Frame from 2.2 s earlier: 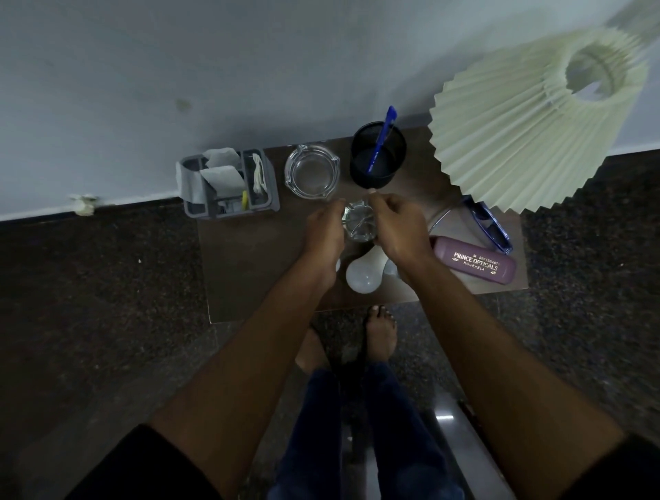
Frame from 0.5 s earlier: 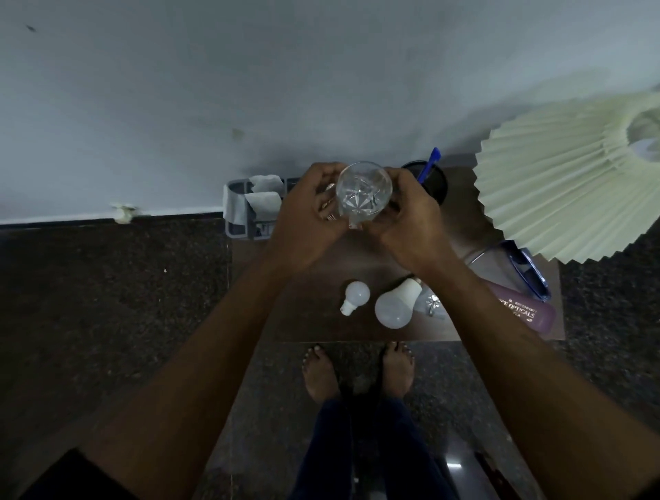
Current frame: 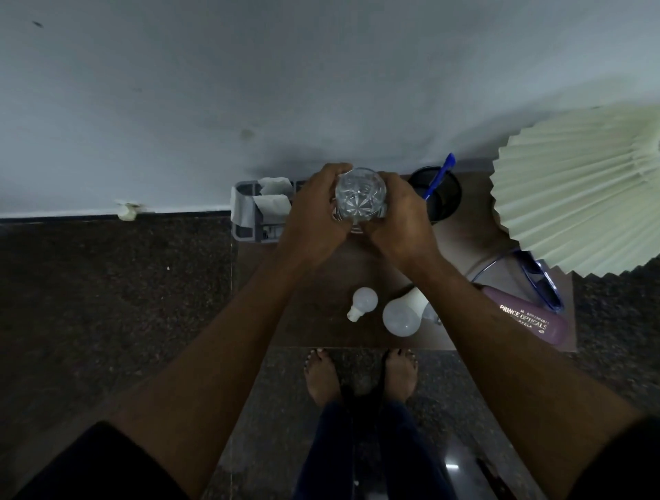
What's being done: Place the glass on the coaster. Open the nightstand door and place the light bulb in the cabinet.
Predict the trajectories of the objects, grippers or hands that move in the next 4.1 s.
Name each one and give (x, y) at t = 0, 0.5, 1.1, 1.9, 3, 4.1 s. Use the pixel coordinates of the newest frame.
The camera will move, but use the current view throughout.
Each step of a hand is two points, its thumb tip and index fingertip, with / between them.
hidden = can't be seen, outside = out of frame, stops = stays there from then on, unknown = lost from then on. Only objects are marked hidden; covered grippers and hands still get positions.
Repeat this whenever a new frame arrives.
dark brown cabinet door: hidden hidden hidden hidden (325, 351) (334, 391)
dark brown cabinet door: hidden hidden hidden hidden (483, 368) (471, 376)
left hand: (359, 214)/(347, 170) (353, 212)/(345, 167) (361, 223)/(352, 180) (376, 341)/(382, 334) (373, 359)/(370, 353) (386, 380)/(381, 391)
right hand: (356, 217)/(369, 185) (356, 212)/(369, 182) (366, 226)/(400, 181) (462, 319)/(457, 314) (429, 369)/(426, 371) (417, 373)/(416, 355)

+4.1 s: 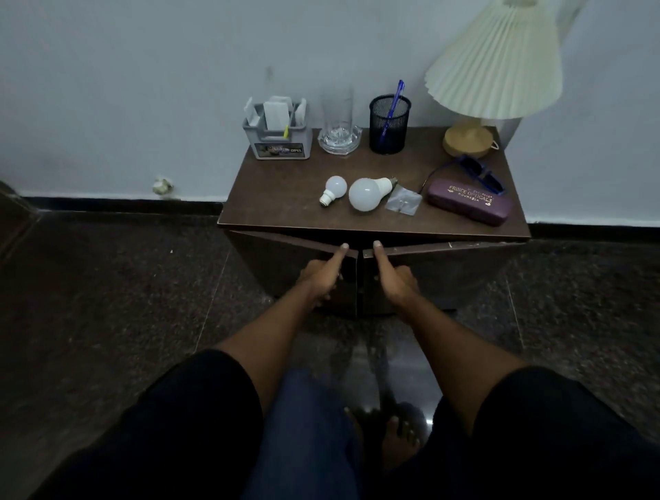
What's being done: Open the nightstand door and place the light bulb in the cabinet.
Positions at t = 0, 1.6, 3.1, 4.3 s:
small white light bulb: (334, 190) (334, 190) (334, 189) (311, 265)
dark brown cabinet door: (297, 268) (217, 306) (211, 301) (211, 301)
dark brown cabinet door: (435, 272) (524, 315) hidden (518, 301)
left hand: (346, 240)/(343, 276) (198, 363)/(169, 334) (327, 205)/(317, 196) (297, 279)/(289, 268)
right hand: (377, 241)/(385, 274) (528, 370)/(549, 352) (333, 184)/(332, 174) (315, 265)/(316, 254)

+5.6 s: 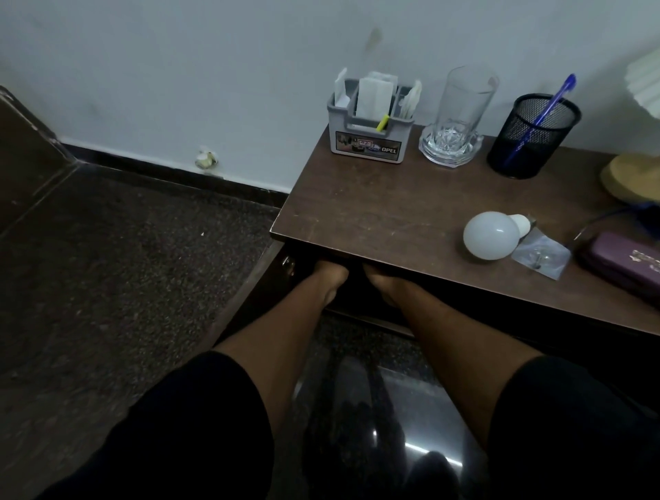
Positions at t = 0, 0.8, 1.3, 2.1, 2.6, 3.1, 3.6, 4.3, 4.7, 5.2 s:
large white light bulb: (496, 234) (496, 234) (496, 234) (501, 234) (499, 234) (483, 263) (413, 360) hidden hidden hidden
left hand: (348, 261)/(342, 253) (361, 319)/(353, 295) (464, 285)/(461, 264) (495, 251)/(474, 225) (532, 252)/(495, 220) (485, 265)/(466, 235) (394, 348)/(392, 351) (384, 279)/(378, 271) unknown
right hand: (363, 253)/(364, 247) (387, 317)/(388, 293) (510, 285)/(505, 278) (552, 224)/(546, 232) (532, 238)/(512, 238) (544, 250)/(535, 244) (461, 362)/(460, 354) (430, 285)/(429, 285) unknown

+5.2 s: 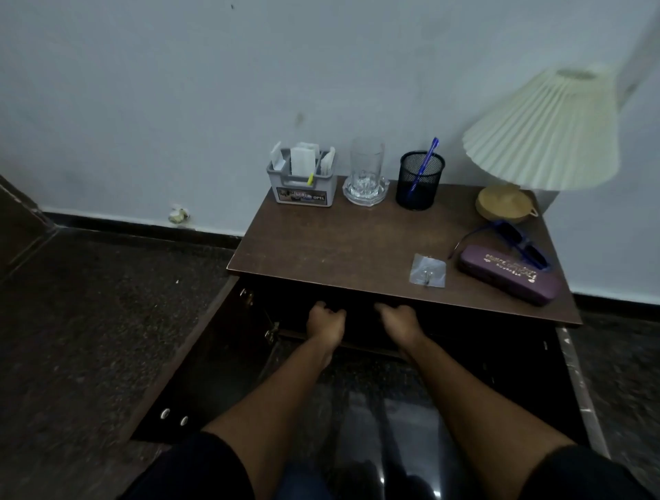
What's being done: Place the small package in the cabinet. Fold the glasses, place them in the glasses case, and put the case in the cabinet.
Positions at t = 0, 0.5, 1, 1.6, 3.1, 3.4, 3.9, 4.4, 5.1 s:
left hand: (342, 314)/(336, 310) (374, 330)/(376, 319) (409, 276)/(407, 264) (410, 263)/(413, 264) (374, 301)/(366, 297) (374, 298)/(367, 295) (389, 321)/(394, 314) (418, 336)/(433, 333) (451, 280)/(462, 273)
right hand: (376, 306)/(376, 307) (404, 326)/(400, 321) (449, 288)/(453, 284) (441, 283)/(448, 279) (405, 307)/(409, 306) (397, 302)/(402, 298) (409, 328)/(407, 328) (455, 340)/(451, 336) (524, 250)/(529, 245)

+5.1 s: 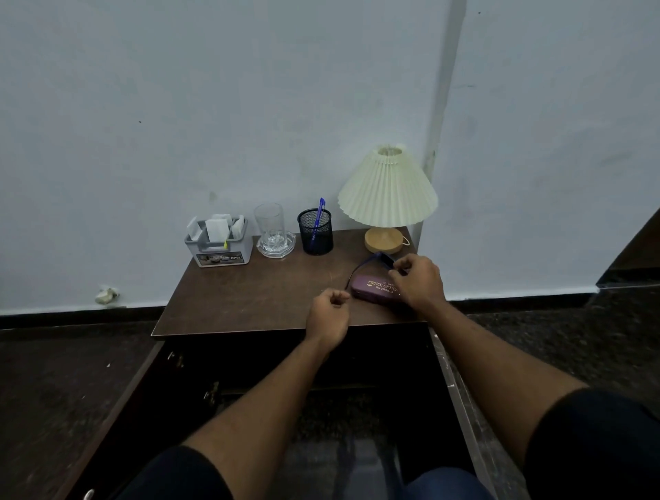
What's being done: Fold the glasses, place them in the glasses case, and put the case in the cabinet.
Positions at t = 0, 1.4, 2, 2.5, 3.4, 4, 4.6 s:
blue-framed glasses: (390, 263) (344, 274) (313, 300) (316, 297) (305, 285) (303, 291) (284, 292)
left hand: (343, 305)/(349, 298) (287, 293)/(286, 278) (280, 296)/(285, 286) (287, 291)/(291, 280) (304, 287)/(306, 264) (284, 282)/(281, 256) (252, 299)/(255, 295)
right hand: (390, 272)/(395, 267) (349, 279)/(349, 282) (325, 297)/(327, 295) (331, 283)/(326, 285) (316, 286)/(312, 280) (321, 295)/(318, 291) (306, 286)/(309, 279)

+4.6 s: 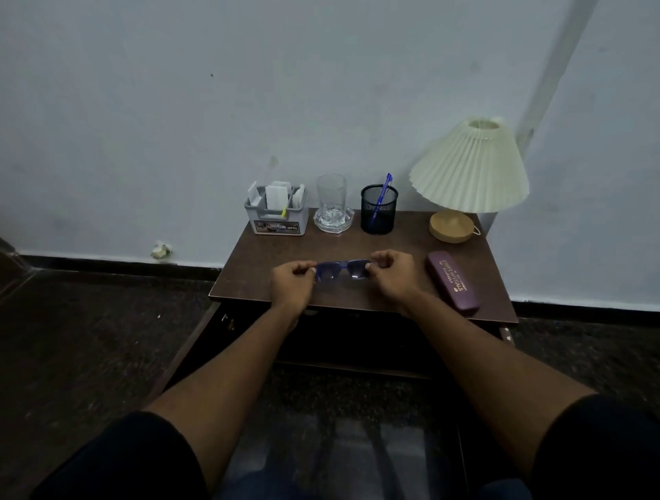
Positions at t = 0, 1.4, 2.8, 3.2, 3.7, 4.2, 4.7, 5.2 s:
blue-framed glasses: (343, 269) (328, 274) stops
purple glasses case: (452, 281) (452, 276) (397, 288) (396, 287) (404, 287) (404, 284) (401, 286) (407, 280)
left hand: (312, 272)/(314, 269) (418, 286)/(417, 267) (392, 303)/(384, 275) (391, 301)/(383, 275) (388, 305)/(372, 265) (387, 308)/(371, 265) (388, 307)/(372, 268) (383, 306)/(370, 295)
right hand: (369, 266)/(371, 259) (440, 286)/(456, 269) (407, 304)/(406, 286) (405, 301)/(401, 279) (407, 276)/(401, 267) (408, 255)/(408, 259) (383, 256)/(382, 253) (326, 270)/(328, 261)

